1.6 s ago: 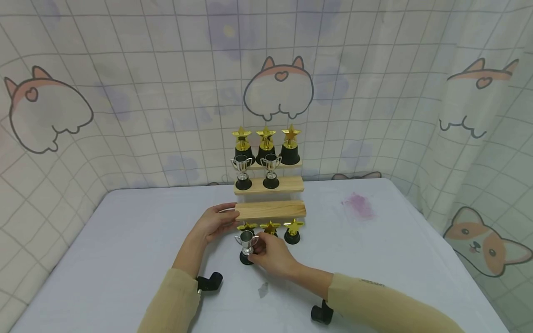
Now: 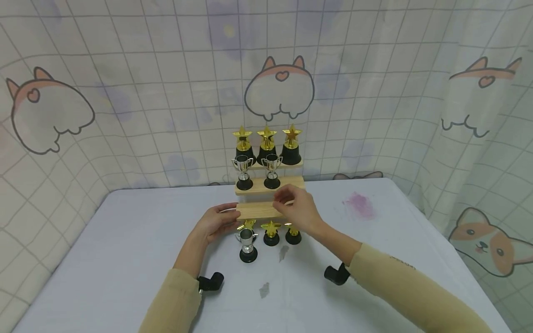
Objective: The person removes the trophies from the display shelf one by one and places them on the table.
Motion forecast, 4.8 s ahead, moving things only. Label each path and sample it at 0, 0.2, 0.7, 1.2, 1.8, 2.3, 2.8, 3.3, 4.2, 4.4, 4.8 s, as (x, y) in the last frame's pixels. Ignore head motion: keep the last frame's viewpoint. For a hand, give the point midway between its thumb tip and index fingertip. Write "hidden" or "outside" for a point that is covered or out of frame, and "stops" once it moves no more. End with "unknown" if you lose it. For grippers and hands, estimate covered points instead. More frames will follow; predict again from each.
small silver cup trophy: (272, 172) (272, 172) (272, 172) (272, 172) (272, 172) (273, 172) (273, 174) (276, 180) (279, 195) (278, 199) (275, 208)
right hand: (273, 199) (278, 186) (275, 175) (272, 175) (271, 176) (271, 177) (272, 179) (275, 186) (277, 201) (277, 206) (274, 214)

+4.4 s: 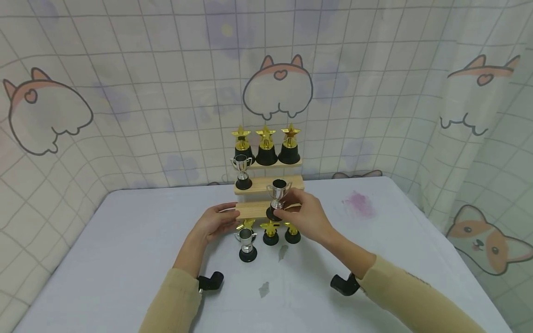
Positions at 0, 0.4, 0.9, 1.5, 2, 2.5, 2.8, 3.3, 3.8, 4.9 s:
small silver cup trophy: (277, 199) (274, 208) (274, 218) (275, 229) (274, 238) (274, 246) stops
right hand: (276, 206) (273, 213) (273, 223) (273, 234) (272, 243) (273, 249) (272, 250) (272, 246) (275, 245) (288, 204)

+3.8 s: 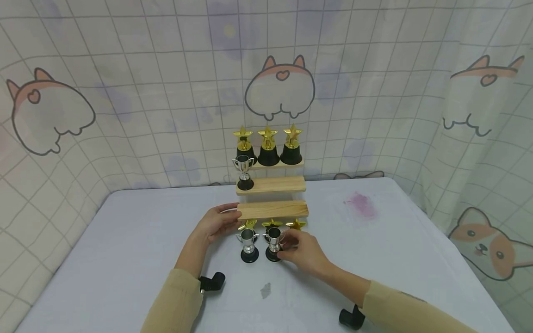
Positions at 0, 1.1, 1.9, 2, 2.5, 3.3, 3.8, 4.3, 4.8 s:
right hand: (277, 246) (290, 204) (269, 182) (266, 181) (254, 176) (244, 176) (244, 177) (245, 177) (250, 178)

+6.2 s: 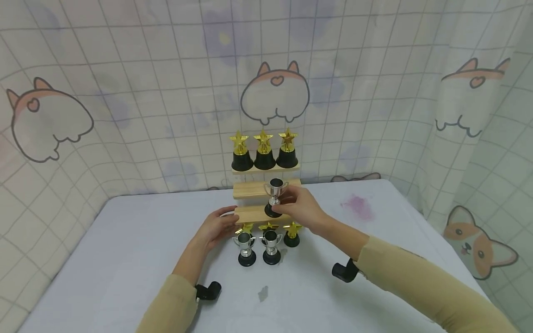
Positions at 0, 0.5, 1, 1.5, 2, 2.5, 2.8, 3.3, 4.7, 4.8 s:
small silver cup trophy: (275, 197) (285, 200) (298, 206) (304, 215) (305, 230) (299, 242) stops
right hand: (273, 202) (283, 206) (293, 211) (300, 220) (300, 233) (296, 245) (295, 247) (294, 247) (306, 196) (305, 192)

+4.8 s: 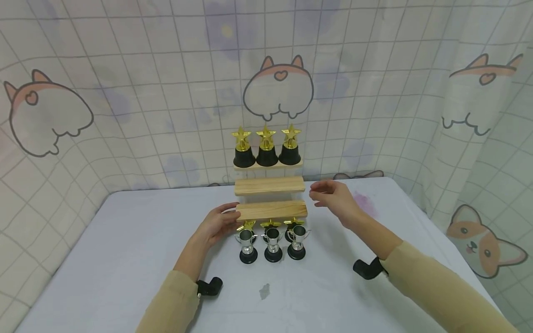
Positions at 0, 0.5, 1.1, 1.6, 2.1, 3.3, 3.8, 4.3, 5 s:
large gold star trophy: (290, 147) (290, 147) (290, 147) (289, 147) (290, 147) (292, 149) (293, 156) (294, 163) (297, 175)
right hand: (308, 190) (304, 176) (297, 160) (294, 152) (291, 148) (291, 150) (292, 157) (292, 164) (297, 176)

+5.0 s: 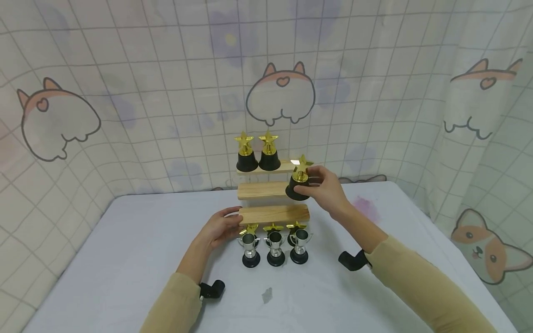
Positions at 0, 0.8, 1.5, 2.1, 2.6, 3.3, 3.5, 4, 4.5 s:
large gold star trophy: (299, 179) (297, 193) (286, 223) (274, 248) (267, 266) (260, 280) (258, 280) (253, 280) (250, 277)
right hand: (299, 180) (296, 195) (285, 220) (274, 243) (266, 261) (260, 273) (259, 273) (254, 272) (250, 269)

